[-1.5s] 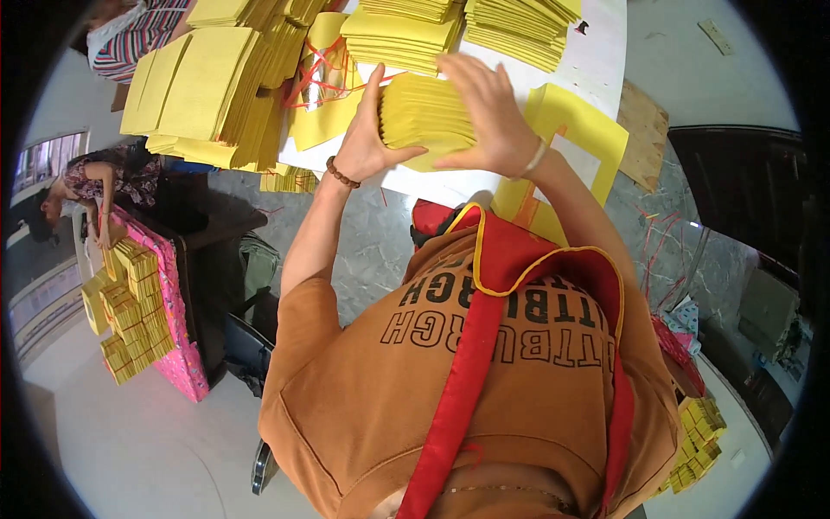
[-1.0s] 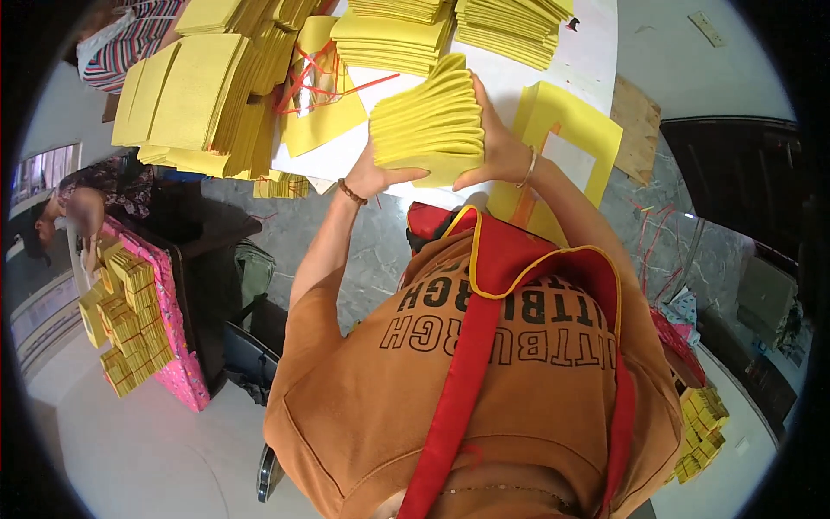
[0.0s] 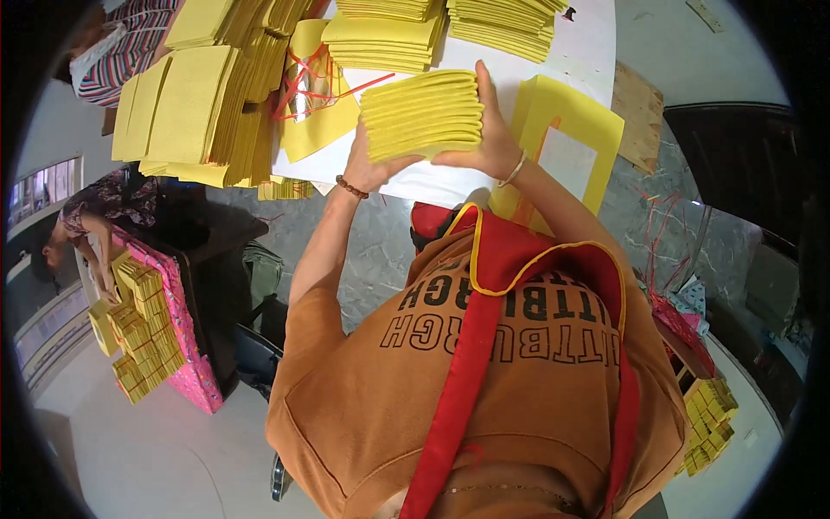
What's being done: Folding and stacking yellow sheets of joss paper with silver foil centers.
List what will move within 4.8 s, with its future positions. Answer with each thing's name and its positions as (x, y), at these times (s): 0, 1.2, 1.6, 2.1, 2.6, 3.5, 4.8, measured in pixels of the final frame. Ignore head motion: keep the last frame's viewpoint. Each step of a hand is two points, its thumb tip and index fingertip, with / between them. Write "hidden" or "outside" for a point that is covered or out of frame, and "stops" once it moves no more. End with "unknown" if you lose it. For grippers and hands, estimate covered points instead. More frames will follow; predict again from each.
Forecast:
stack of folded yellow joss paper: (421, 117) (422, 110) (410, 120) (410, 115) (417, 105) (522, 86) (517, 99)
left hand: (420, 162)/(413, 127) (399, 141)/(389, 84) (362, 146)/(318, 84) (387, 157)/(323, 103) (398, 147)/(373, 112) (444, 63)/(441, 30) (499, 77)/(452, 38)
right hand: (434, 167)/(477, 64) (446, 130)/(444, 75) (452, 136)/(450, 82) (453, 140)/(454, 72) (449, 131)/(458, 78) (554, 94)/(521, 76) (538, 102)/(498, 86)

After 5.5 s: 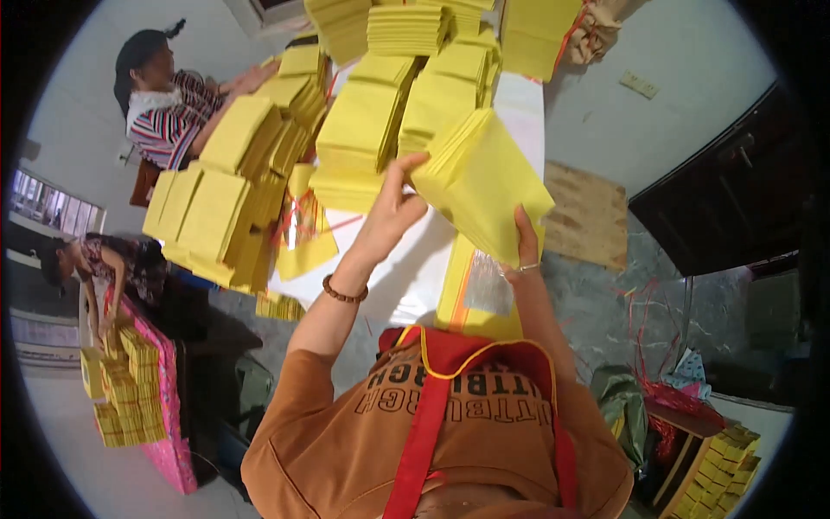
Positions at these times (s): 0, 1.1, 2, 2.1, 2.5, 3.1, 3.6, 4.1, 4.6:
stack of folded yellow joss paper: (480, 179) (504, 36) (489, 47) (490, 46) (488, 48) (488, 49) (487, 49) (488, 47) (471, 47)
left hand: (430, 201)/(420, 156) (422, 5)/outside (382, 2)/(377, 10) (385, 6)/(368, 19) (394, 17)/(379, 39) (388, 16)/(387, 33) (384, 16)/(386, 26) (366, 26)/(369, 34) (370, 26)/(374, 34)
right hand: (515, 207)/(498, 192) (534, 36)/(524, 40) (513, 38)/(509, 49) (513, 38)/(509, 49) (512, 38)/(507, 49) (512, 39)/(507, 50) (510, 39)/(506, 50) (513, 39)/(509, 49) (498, 36)/(492, 44)

